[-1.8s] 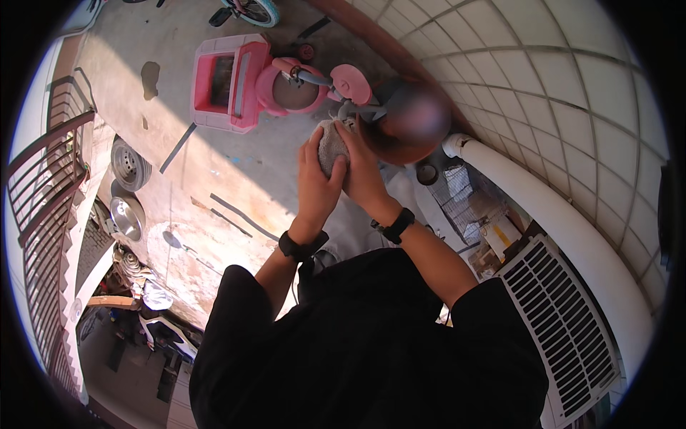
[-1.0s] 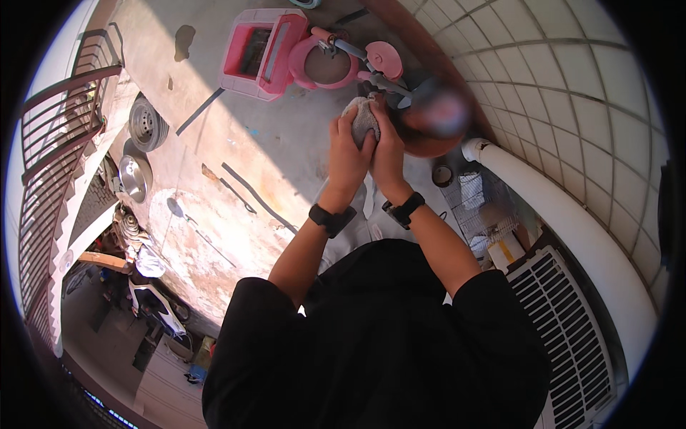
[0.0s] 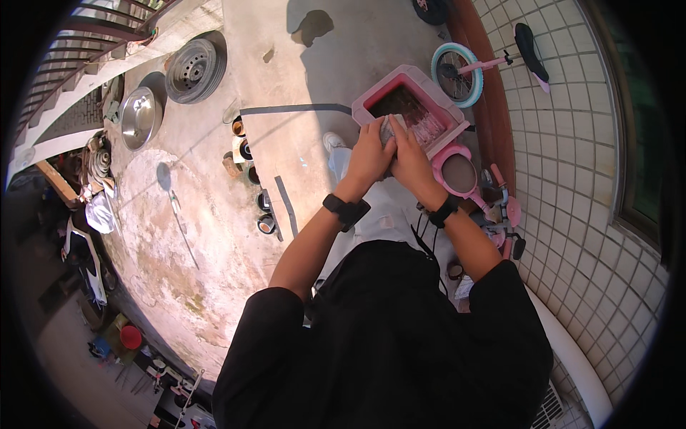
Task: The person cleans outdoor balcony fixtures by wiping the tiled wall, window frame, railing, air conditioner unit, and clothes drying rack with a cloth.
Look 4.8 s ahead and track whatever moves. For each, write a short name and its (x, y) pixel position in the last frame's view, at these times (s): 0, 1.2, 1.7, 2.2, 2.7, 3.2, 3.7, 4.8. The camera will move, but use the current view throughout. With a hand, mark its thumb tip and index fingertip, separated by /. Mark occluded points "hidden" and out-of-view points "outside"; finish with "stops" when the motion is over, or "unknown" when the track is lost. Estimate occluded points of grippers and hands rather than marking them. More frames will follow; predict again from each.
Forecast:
light grey cloth: (390, 129) outside hidden hidden hidden hidden hidden hidden
left hand: (394, 141)/(383, 119) outside unknown
right hand: (393, 152)/(393, 119) outside unknown

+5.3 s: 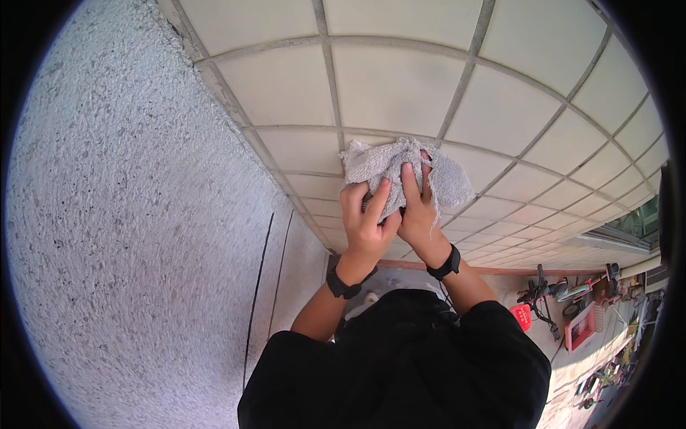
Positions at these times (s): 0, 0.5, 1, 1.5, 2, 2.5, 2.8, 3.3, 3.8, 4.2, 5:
light grey cloth: (399, 169) (323, 160) (417, 162) (325, 154) (403, 183) (341, 161) (355, 198) (454, 192) (387, 195) (502, 209) (568, 227)
left hand: (384, 206)/(376, 179) (316, 195)/(297, 171) (409, 201)/(409, 169) (315, 190)/(297, 159) (399, 215)/(393, 188) (342, 200)/(316, 171) (357, 225)/(336, 204) (443, 221)/(449, 202) (381, 220)/(366, 203) (494, 233)/(502, 219) (557, 245)/(576, 237)
right hand: (387, 203)/(396, 168) (329, 198)/(310, 158) (409, 191)/(421, 152) (325, 189)/(312, 143) (394, 211)/(398, 171) (346, 196)/(324, 153) (363, 224)/(343, 196) (435, 212)/(453, 188) (397, 225)/(393, 210) (484, 232)/(499, 208) (540, 232)/(566, 226)

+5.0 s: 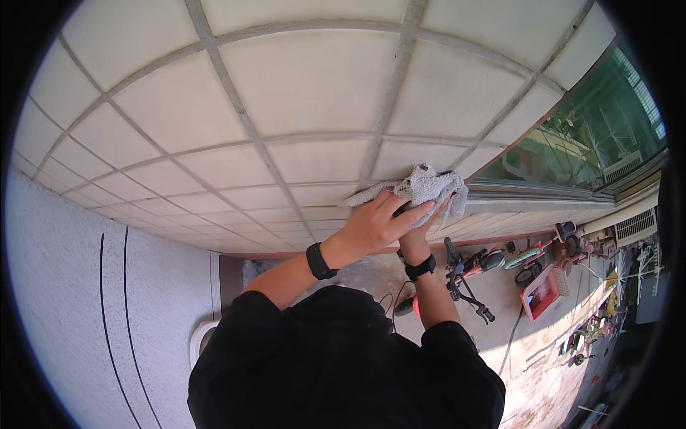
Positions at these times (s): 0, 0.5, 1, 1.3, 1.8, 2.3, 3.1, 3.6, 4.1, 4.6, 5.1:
light grey cloth: (423, 190) (369, 194) (371, 203) (360, 195) (349, 210) (235, 220) (341, 218) (466, 185) (452, 175) (482, 118) (489, 159)
left hand: (401, 219)/(426, 204) (362, 227)/(363, 206) (358, 235)/(365, 217) (362, 230)/(366, 209) (334, 243)/(342, 221) (234, 242)/(210, 232) (334, 245)/(325, 223) (453, 229)/(466, 201) (452, 227)/(453, 185) (490, 192)/(494, 138) (479, 216)/(494, 173)
right hand: (387, 203)/(422, 189) (360, 219)/(364, 193) (346, 230)/(367, 210) (339, 225)/(361, 199) (330, 232)/(348, 215) (243, 239)/(227, 227) (335, 239)/(333, 222) (446, 195)/(469, 185) (440, 195)/(452, 175) (475, 139)/(486, 113) (454, 177)/(481, 157)

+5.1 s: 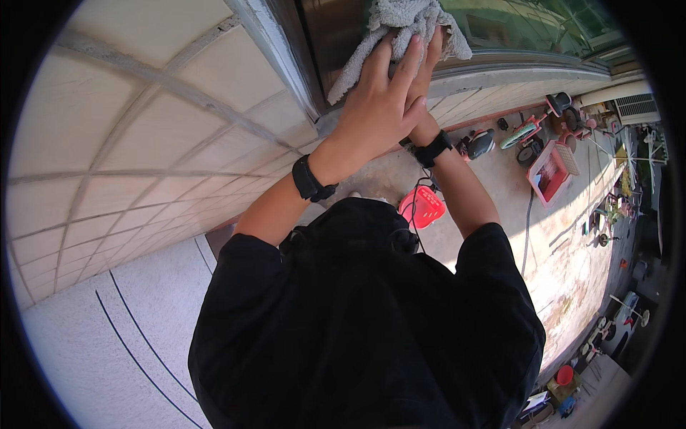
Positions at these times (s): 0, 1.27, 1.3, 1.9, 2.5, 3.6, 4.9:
light grey cloth: (407, 27) outside outside (405, 48) (401, 68) (380, 75) (365, 95)
left hand: (423, 105)/(419, 43) (429, 79)/(421, 10) (429, 75)/(423, 8) (424, 107)/(423, 54) (416, 118)/(419, 76) (402, 126)/(389, 78) (386, 144)/(362, 91)
right hand: (369, 66)/(394, 28) (370, 27)/outside (372, 25)/outside (394, 71)/(407, 46) (388, 94)/(412, 69) (358, 103)/(365, 78) (371, 107)/(368, 90)

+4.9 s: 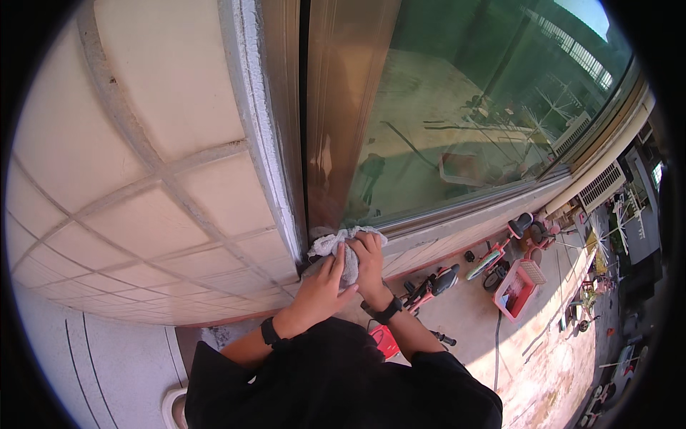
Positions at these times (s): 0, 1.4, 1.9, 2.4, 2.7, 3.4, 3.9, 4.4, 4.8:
light grey cloth: (343, 247) (334, 219) (359, 213) (418, 202) (354, 237) (425, 212) (328, 253) (207, 285) (245, 277)
left hand: (356, 289)/(341, 244) (362, 285)/(349, 238) (374, 260)/(374, 221) (425, 249)/(430, 211) (374, 279)/(366, 239) (441, 245)/(439, 212) (357, 316)/(357, 277) (212, 316)/(197, 300) (246, 302)/(238, 284)
right hand: (347, 256)/(346, 242) (322, 245)/(334, 213) (345, 225)/(362, 202) (403, 221)/(424, 204) (354, 258)/(366, 233) (429, 222)/(440, 208) (318, 265)/(340, 245) (210, 317)/(196, 290) (249, 299)/(235, 277)

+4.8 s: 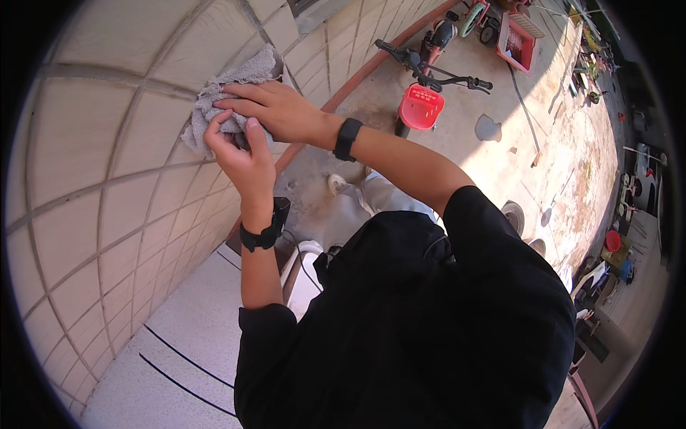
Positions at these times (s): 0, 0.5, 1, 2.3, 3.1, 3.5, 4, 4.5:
light grey cloth: (230, 99) (444, 163) (529, 244) (589, 335) (585, 336) (564, 303) (574, 298) (539, 290)
left hand: (250, 120)/(228, 111) (453, 178)/(455, 154) (525, 250)/(538, 235) (589, 335)/(592, 336) (584, 334)/(584, 337) (561, 322)/(566, 329) (547, 296)/(554, 304) (543, 289)/(550, 296)
right hand: (254, 124)/(220, 108) (444, 178)/(452, 153) (519, 253)/(535, 246) (585, 329)/(590, 341) (584, 330)/(585, 338) (548, 298)/(554, 300) (576, 311)/(581, 319) (537, 280)/(537, 286)

